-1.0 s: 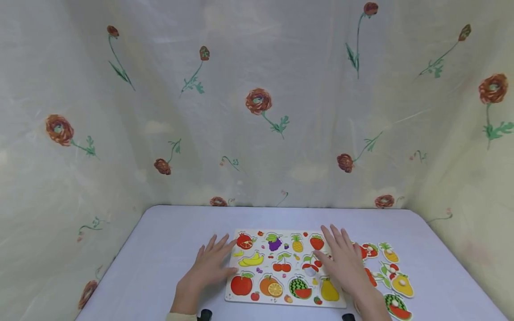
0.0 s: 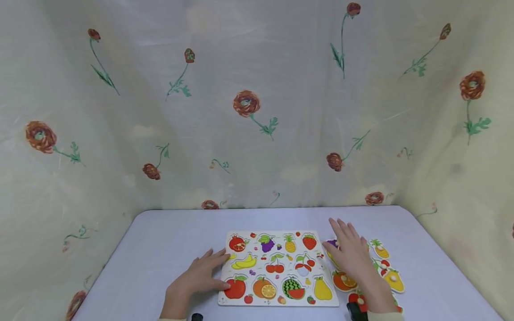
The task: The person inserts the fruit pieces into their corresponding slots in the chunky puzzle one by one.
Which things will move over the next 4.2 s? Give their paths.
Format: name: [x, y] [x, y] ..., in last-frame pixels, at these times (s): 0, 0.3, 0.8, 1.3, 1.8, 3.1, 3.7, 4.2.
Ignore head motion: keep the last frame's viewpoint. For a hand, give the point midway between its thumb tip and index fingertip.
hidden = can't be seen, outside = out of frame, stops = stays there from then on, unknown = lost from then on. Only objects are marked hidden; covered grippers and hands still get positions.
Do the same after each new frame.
red pomegranate puzzle piece: [349, 249] [349, 249] [349, 249] [345, 247] [345, 248] [337, 243] [320, 241] [308, 243]
right hand: [330, 226] [334, 226] [342, 228] [348, 240] [349, 240] [341, 238] [324, 236] [315, 238]

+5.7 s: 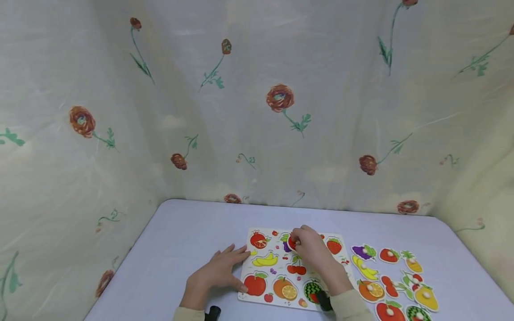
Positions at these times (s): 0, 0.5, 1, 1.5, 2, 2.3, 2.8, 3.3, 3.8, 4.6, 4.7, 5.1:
red pomegranate puzzle piece: [294, 243] [279, 242] [270, 242] [264, 242] [259, 240] stops
right hand: [300, 238] [286, 237] [277, 237] [271, 236] [266, 234] [264, 233] [263, 233] [262, 234] [268, 234] [288, 229] [292, 228] [303, 225]

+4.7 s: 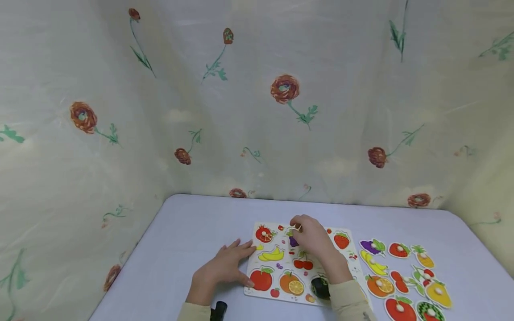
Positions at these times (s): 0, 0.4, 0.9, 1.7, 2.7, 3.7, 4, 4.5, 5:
purple grape puzzle piece: [372, 246] [372, 246] [372, 246] hidden [368, 246] [367, 242] [364, 237] [352, 234] [341, 232]
right hand: [298, 223] [309, 220] [328, 219] [357, 222] [373, 238] [371, 234] [365, 231] [354, 228] [343, 226]

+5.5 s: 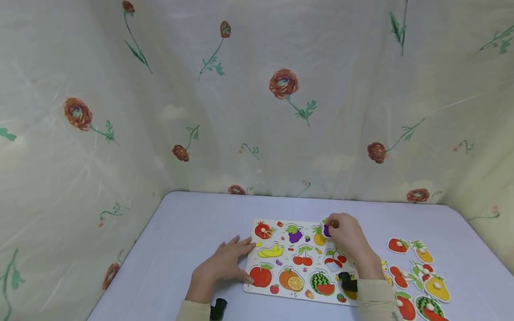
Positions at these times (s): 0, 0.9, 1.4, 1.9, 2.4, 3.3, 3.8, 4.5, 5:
purple grape puzzle piece: [328, 229] [310, 234] [302, 235] [297, 235] stops
right hand: [331, 223] [314, 226] [306, 227] [302, 227] [299, 228] [297, 228] [298, 229] [305, 225] [313, 221]

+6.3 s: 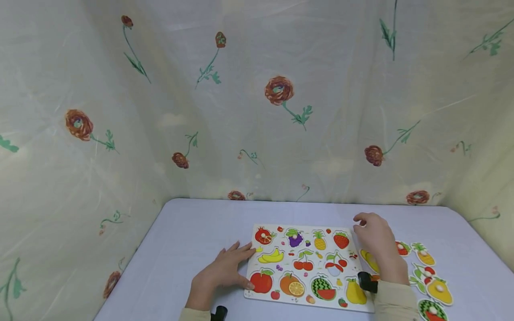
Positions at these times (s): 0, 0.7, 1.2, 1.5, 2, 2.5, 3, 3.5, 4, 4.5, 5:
red strawberry puzzle piece: [400, 248] hidden hidden hidden [395, 247] [393, 248] [391, 242] [383, 236] [366, 234] [355, 234] [345, 237]
right hand: [357, 220] [383, 228] [389, 232] [394, 235] [396, 241] [394, 240] [390, 235] [382, 230] [367, 228] [356, 227] [348, 229]

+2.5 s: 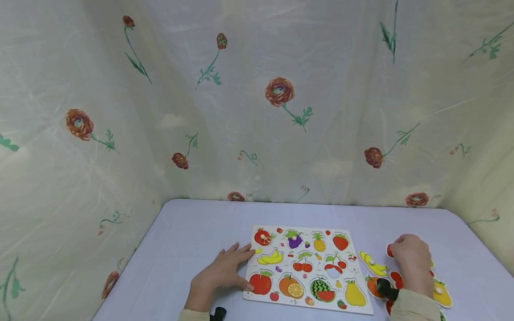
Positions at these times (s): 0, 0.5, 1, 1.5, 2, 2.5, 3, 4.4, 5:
red strawberry puzzle piece: [393, 250] [391, 244] [382, 238] [365, 235] [354, 236] [344, 239] [340, 241] stops
right hand: [394, 242] [389, 237] [381, 231] [366, 229] [356, 228] [348, 230] [342, 232] stops

